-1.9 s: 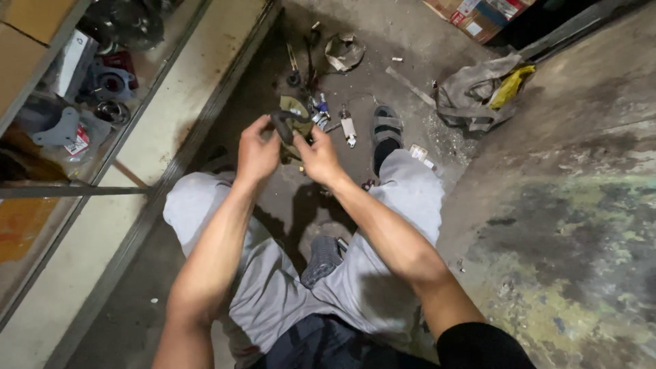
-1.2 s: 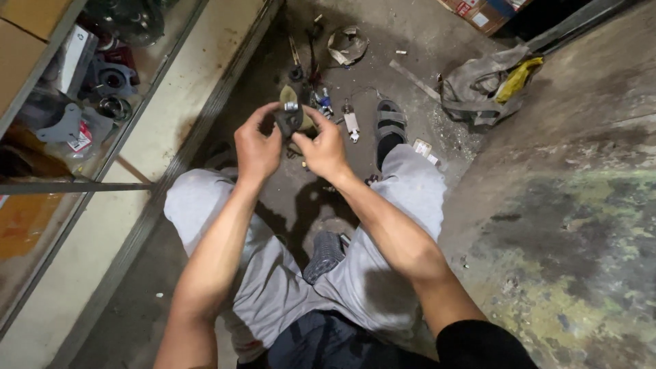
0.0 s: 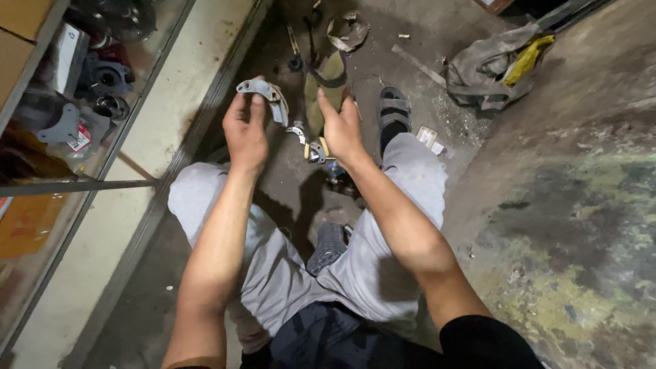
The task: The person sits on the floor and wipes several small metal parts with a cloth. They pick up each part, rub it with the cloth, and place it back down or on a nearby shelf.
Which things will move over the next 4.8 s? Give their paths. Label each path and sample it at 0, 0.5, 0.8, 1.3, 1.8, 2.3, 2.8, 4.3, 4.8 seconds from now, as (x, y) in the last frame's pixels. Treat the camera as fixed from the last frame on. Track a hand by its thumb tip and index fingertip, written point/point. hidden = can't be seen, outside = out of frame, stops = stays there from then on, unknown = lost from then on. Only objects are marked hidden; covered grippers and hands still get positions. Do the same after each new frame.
olive green cloth: (324, 92) (310, 105) (298, 116) (297, 115) (309, 102) (328, 96) (328, 103) (306, 117) (289, 135)
curved metal clutch shoe: (268, 95) (273, 99) (271, 96) (269, 103) (293, 133) (302, 130) (311, 128) (287, 105) (258, 88)
left hand: (261, 98)/(261, 81) (264, 99)/(260, 81) (269, 102)/(266, 87) (269, 105)/(263, 87) (294, 119)/(298, 110) (314, 137)/(308, 123) (295, 112)/(305, 136) (288, 115)/(293, 103) (257, 93)/(264, 91)
right hand: (320, 95)/(313, 93) (307, 111)/(310, 93) (300, 123)/(302, 106) (291, 116)/(293, 108) (305, 111)/(311, 97) (333, 85)/(320, 95) (347, 80)/(323, 92) (297, 112)/(302, 90) (281, 134)/(285, 111)

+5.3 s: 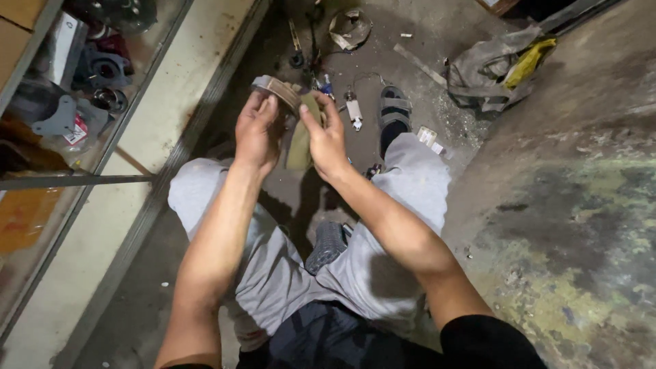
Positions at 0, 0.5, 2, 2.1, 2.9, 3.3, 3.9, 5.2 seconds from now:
olive green cloth: (301, 135) (312, 128) (316, 150) (313, 150) (314, 105) (313, 121) stops
curved metal clutch shoe: (279, 91) (273, 91) (287, 99) (288, 99) (298, 118) (294, 113) (294, 109) (294, 106)
left hand: (270, 97)/(277, 82) (257, 92)/(276, 78) (278, 110)/(275, 91) (277, 111)/(275, 91) (282, 113)/(286, 101) (292, 122)/(292, 104) (294, 123)/(292, 105) (288, 121)/(287, 101)
right hand: (302, 110)/(306, 95) (301, 114)/(306, 100) (298, 125)/(293, 119) (298, 125)/(295, 119) (297, 103)/(301, 93) (301, 97)/(307, 89) (305, 98)/(304, 85) (301, 103)/(308, 92)

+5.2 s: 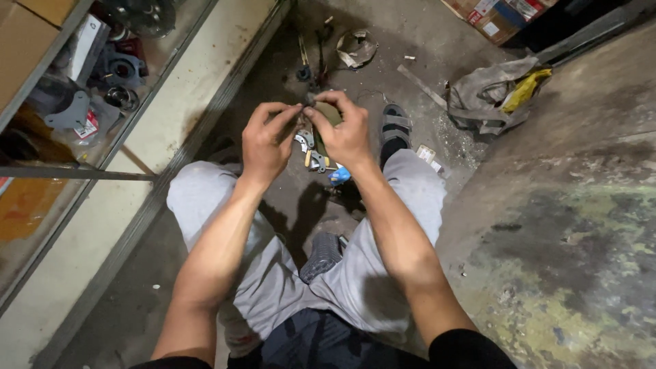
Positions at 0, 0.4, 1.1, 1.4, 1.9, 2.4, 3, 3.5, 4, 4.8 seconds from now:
olive green cloth: (324, 125) (329, 133) (335, 128) (322, 130) (324, 139) (330, 127) (319, 144) (322, 140) (322, 139) (326, 134)
curved metal clutch shoe: (304, 111) (302, 114) (313, 118) (304, 109) (300, 110) (309, 118) (300, 104) (296, 93) (308, 100) (287, 105)
left hand: (298, 125)/(298, 105) (296, 129)/(302, 114) (305, 130)/(301, 110) (298, 116)/(301, 107) (294, 114)/(303, 108) (300, 120)/(309, 112) (297, 113)/(287, 97) (294, 106)/(282, 90) (306, 115)/(294, 97) (281, 104)/(287, 87)
right hand: (312, 108)/(319, 97) (329, 100)/(327, 94) (336, 87)/(330, 85) (312, 115)/(314, 105) (313, 121)/(312, 106) (336, 100)/(338, 89) (310, 128)/(311, 115) (317, 120)/(318, 105) (318, 127)/(316, 113) (326, 122)/(325, 105)

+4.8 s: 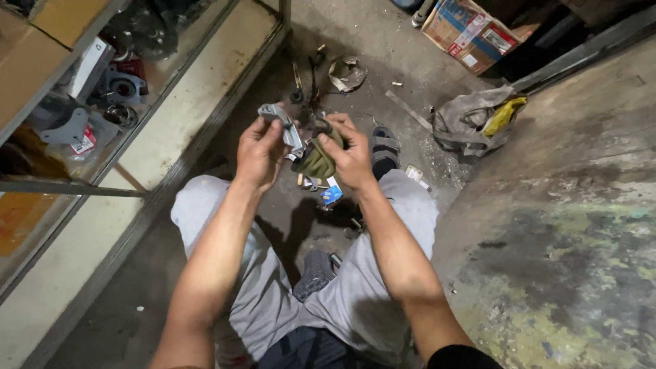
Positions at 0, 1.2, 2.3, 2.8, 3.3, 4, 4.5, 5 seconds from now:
olive green cloth: (320, 152) (337, 144) (335, 147) (335, 134) (344, 151) (316, 161) (327, 180) (298, 170)
curved metal clutch shoe: (283, 123) (291, 121) (312, 135) (327, 150) (334, 136) (314, 136) (326, 143) (293, 133)
left hand: (277, 122)/(283, 107) (287, 119)/(289, 108) (310, 135)/(319, 124) (329, 155)/(328, 145) (327, 150)/(321, 132) (297, 131)/(297, 114) (307, 141)/(312, 121) (266, 125)/(298, 127)
right hand: (320, 140)/(319, 124) (339, 134)/(337, 120) (340, 135)/(337, 123) (336, 132)/(329, 131) (367, 114)/(351, 112) (327, 122)/(303, 129) (336, 120)/(312, 135) (296, 137)/(310, 112)

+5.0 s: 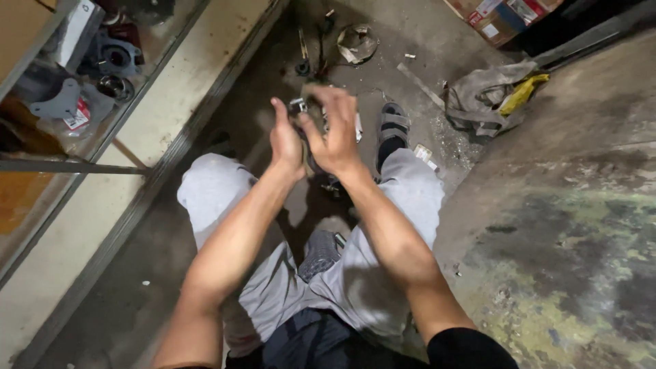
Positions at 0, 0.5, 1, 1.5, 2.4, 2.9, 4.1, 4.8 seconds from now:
olive green cloth: (305, 149) (319, 132) (319, 83) (303, 85) (278, 114) (263, 106) (224, 101) (269, 103)
curved metal clutch shoe: (300, 109) (325, 104) (325, 102) (308, 94) (296, 129) (279, 122) (271, 110) (296, 118)
left hand: (272, 100)/(306, 103) (311, 110)/(314, 89) (291, 92)/(300, 76) (275, 92)/(295, 78) (265, 80)/(286, 90) (245, 73)/(261, 87) (193, 72)/(220, 76) (251, 72)/(270, 80)
right hand: (304, 113)/(320, 86) (329, 97)/(323, 90) (321, 106)/(321, 93) (297, 121)/(310, 107) (301, 140)/(298, 127) (285, 137)/(286, 123) (299, 122)/(283, 116) (302, 130)/(298, 109)

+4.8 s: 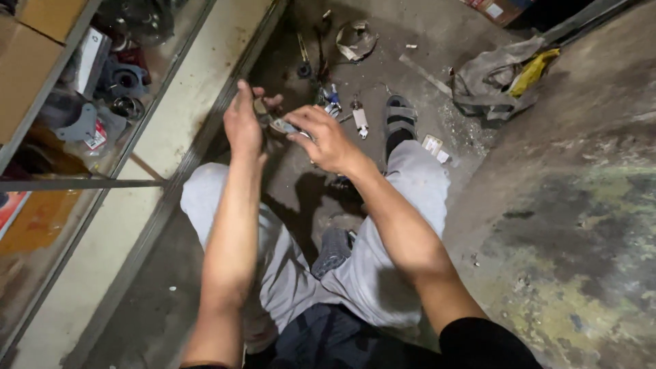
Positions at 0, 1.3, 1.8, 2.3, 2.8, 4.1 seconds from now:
olive green cloth: (260, 113) (295, 99) (239, 93) (269, 104) (240, 99) (311, 118)
curved metal clutch shoe: (286, 127) (315, 103) (276, 139) (286, 118) (290, 117) (325, 97)
left hand: (239, 85)/(260, 90) (282, 98)/(299, 100) (228, 89)/(245, 91) (245, 97)/(284, 94) (194, 84)/(235, 79) (333, 123)/(306, 117)
right hand: (293, 138)/(288, 118) (316, 104)/(316, 87) (285, 148)/(278, 147) (292, 138)/(297, 114) (296, 138)/(293, 127) (334, 98)/(326, 110)

